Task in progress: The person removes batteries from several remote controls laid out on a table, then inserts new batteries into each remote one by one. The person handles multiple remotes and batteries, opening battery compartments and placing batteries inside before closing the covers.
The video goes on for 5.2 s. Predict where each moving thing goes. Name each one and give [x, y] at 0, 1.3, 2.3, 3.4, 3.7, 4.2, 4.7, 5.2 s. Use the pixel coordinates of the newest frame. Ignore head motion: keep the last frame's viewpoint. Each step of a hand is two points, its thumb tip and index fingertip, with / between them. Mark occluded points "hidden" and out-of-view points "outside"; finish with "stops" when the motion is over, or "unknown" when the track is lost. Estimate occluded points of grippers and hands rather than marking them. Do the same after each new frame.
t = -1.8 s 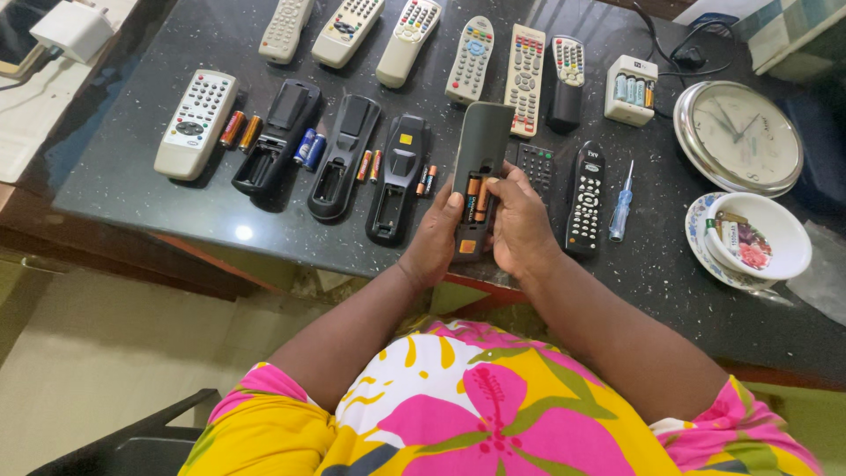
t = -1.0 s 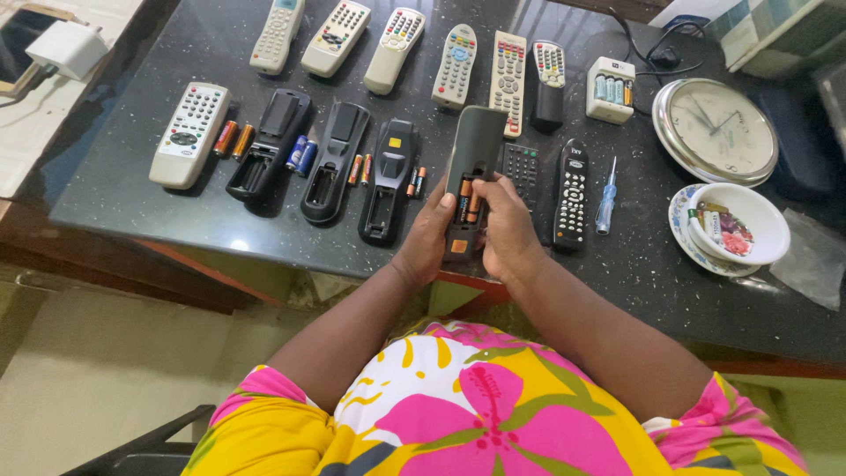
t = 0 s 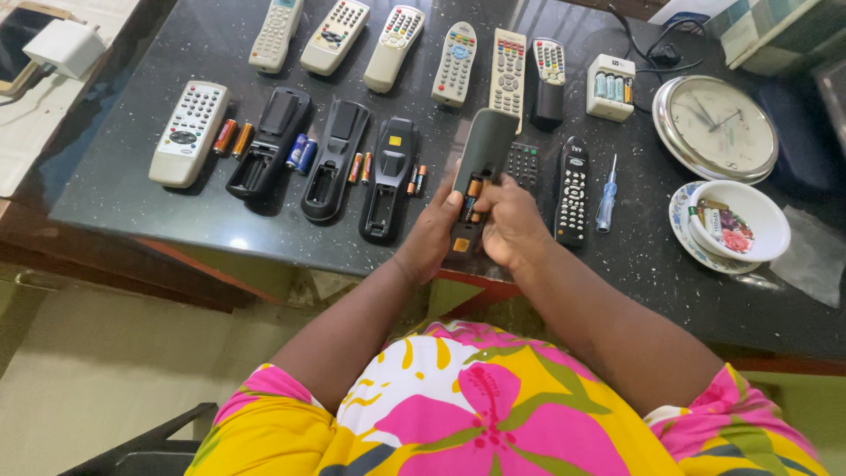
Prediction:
copper and black AA battery: [471, 200] [476, 212] [475, 210] [475, 172] [481, 185] [482, 181] [483, 191] [478, 194]
copper and black AA battery: [480, 205] [483, 214] [482, 214] [461, 176] [466, 189] [468, 186] [470, 194] [468, 196]
left hand: [457, 196]/[465, 167] [464, 203]/[471, 170] [464, 206]/[471, 172] [434, 158]/[473, 157] [443, 159]/[489, 174] [449, 154]/[490, 173] [453, 163]/[486, 171] [454, 165]/[483, 170]
right hand: [478, 199]/[475, 168] [494, 191]/[492, 168] [488, 208]/[489, 164] [458, 193]/[492, 155] [494, 163]/[485, 148] [480, 196]/[475, 164] [493, 176]/[484, 167] [487, 173]/[479, 170]

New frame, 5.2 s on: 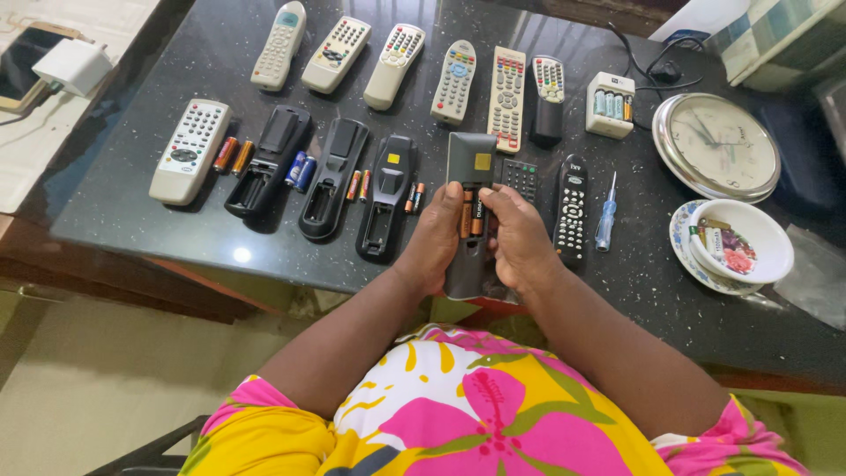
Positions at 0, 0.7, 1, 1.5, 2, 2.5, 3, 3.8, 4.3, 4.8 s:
dark grey remote with yellow sticker: [471, 214] [465, 217] [449, 216] [451, 217] [455, 219] [456, 216] [460, 218] [470, 219] [472, 222] [474, 226]
copper and black AA battery: [477, 213] [472, 220] [468, 212] [487, 209] [518, 222] hidden hidden [504, 241] [502, 240] [502, 251]
copper and black AA battery: [467, 214] [460, 222] [445, 212] [445, 213] [451, 219] [452, 216] [454, 224] [465, 231] [467, 234] [467, 239]
left hand: [453, 184]/[482, 189] [450, 191]/[476, 189] [429, 183]/[467, 199] [424, 183]/[472, 202] [430, 187]/[475, 203] [432, 188]/[469, 193] [439, 196]/[470, 195] [455, 204]/[479, 191] [461, 208]/[478, 190] [465, 215]/[481, 211]
right hand: [486, 191]/[478, 187] [487, 194]/[481, 192] [500, 205]/[487, 171] [504, 193]/[507, 177] [529, 181]/[507, 210] [456, 241]/[461, 232] [457, 249]/[470, 241] [483, 211]/[482, 205] [483, 216]/[489, 210] [486, 221]/[482, 222]

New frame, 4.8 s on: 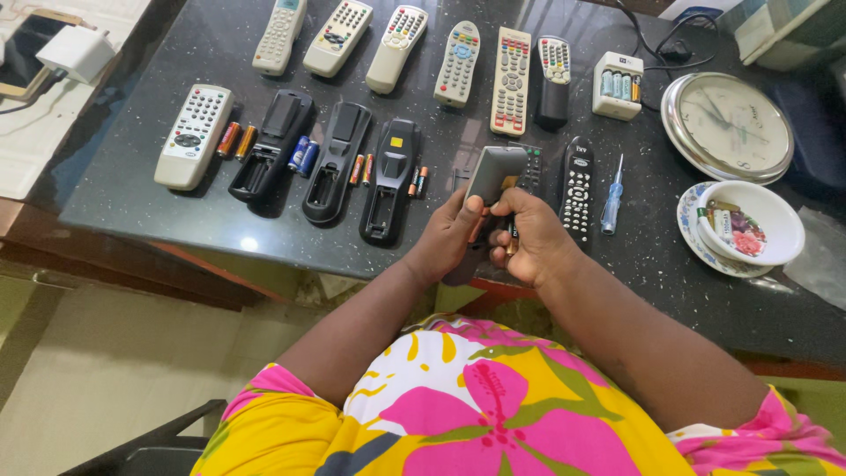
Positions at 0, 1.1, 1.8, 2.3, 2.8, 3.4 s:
dark grey remote with yellow sticker: [485, 212] [470, 207] [466, 205] [465, 209] [471, 151] [453, 157]
copper and black AA battery: [513, 237] hidden [531, 213] hidden hidden hidden
copper and black AA battery: [477, 225] [474, 203] [520, 195] hidden hidden hidden
left hand: [476, 200]/[492, 197] [452, 174]/[483, 187] [445, 176]/[488, 194] [457, 167]/[487, 187] [470, 206]/[456, 165] [457, 207]/[441, 174]
right hand: [496, 206]/[493, 208] [507, 182]/[514, 154] [526, 175]/[521, 167] [514, 204]/[482, 162] [463, 191]/[493, 170] [485, 194]/[498, 179]

